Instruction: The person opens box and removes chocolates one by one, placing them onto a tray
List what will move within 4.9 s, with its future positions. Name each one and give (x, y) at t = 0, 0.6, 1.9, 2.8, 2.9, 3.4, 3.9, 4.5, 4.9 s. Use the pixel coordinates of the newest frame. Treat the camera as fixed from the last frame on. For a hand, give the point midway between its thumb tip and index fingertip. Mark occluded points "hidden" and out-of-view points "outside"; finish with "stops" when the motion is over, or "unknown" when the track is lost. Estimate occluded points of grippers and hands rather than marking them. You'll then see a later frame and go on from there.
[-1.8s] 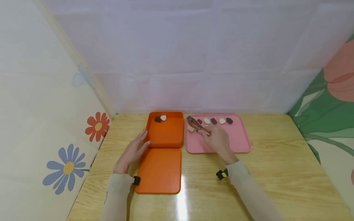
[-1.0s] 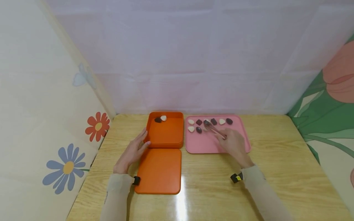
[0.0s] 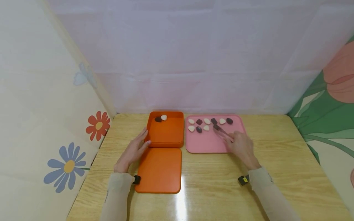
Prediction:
metal tongs: (225, 134) (226, 133) (209, 128) (191, 122) (190, 122) (179, 120) (175, 119) (171, 120) (171, 120)
right hand: (222, 139) (222, 139) (204, 131) (186, 128) (184, 127) (177, 124) (174, 125) (170, 125) (169, 125)

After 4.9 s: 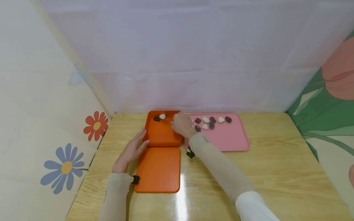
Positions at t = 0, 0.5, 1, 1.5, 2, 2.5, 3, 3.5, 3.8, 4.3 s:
metal tongs: (169, 119) (168, 120) (169, 120) (170, 119) (172, 120) (179, 124) (188, 127) (193, 129) (198, 129) (207, 131)
white heart chocolate: (162, 116) (162, 116) (163, 116) (162, 115) (163, 114) (169, 118) (178, 120) (183, 122) (188, 122) (197, 123)
right hand: (168, 124) (166, 124) (165, 125) (167, 125) (167, 125) (175, 130) (182, 134) (188, 135) (192, 132) (202, 134)

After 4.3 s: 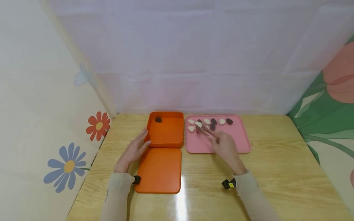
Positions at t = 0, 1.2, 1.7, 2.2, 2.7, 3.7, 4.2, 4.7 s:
metal tongs: (209, 133) (222, 135) (225, 135) (228, 136) (230, 135) (229, 135) (225, 132) (212, 128)
white heart chocolate: (199, 124) (212, 126) (217, 127) (220, 127) stops
right hand: (203, 136) (217, 139) (221, 139) (224, 141) (226, 141) (225, 139) (221, 135) (208, 131)

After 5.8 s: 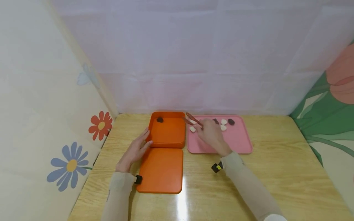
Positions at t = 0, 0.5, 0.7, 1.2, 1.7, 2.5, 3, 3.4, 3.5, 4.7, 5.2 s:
metal tongs: (194, 122) (181, 119) (179, 119) (175, 120) (169, 121) (167, 122) (166, 122) (167, 122) (167, 122) (178, 125) (184, 128)
dark chocolate piece: (160, 120) (160, 120) (160, 120) (160, 120) (160, 120) (160, 120) (160, 119) (161, 120) (161, 120) (169, 120) (173, 123)
right hand: (189, 128) (178, 125) (175, 123) (172, 125) (168, 127) (164, 128) (164, 129) (165, 128) (166, 128) (178, 130) (181, 132)

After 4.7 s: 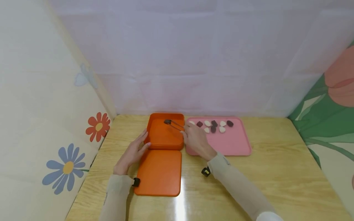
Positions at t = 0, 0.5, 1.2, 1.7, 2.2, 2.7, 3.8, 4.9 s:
metal tongs: (177, 126) (183, 130) (190, 133) (196, 133) (205, 133) (213, 133) (230, 135) (241, 137)
dark chocolate piece: (168, 122) (172, 124) (179, 126) (184, 125) (193, 124) (201, 124) (220, 125) (232, 128)
right hand: (176, 131) (180, 133) (187, 136) (193, 137) (201, 136) (209, 136) (228, 139) (240, 141)

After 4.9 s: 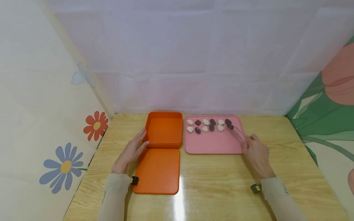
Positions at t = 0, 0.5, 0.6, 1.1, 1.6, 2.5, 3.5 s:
metal tongs: (239, 135) (239, 135) (238, 135) (237, 136) (238, 136) (252, 129) (254, 133)
right hand: (238, 140) (238, 140) (239, 140) (237, 141) (239, 139) (251, 134) (251, 137)

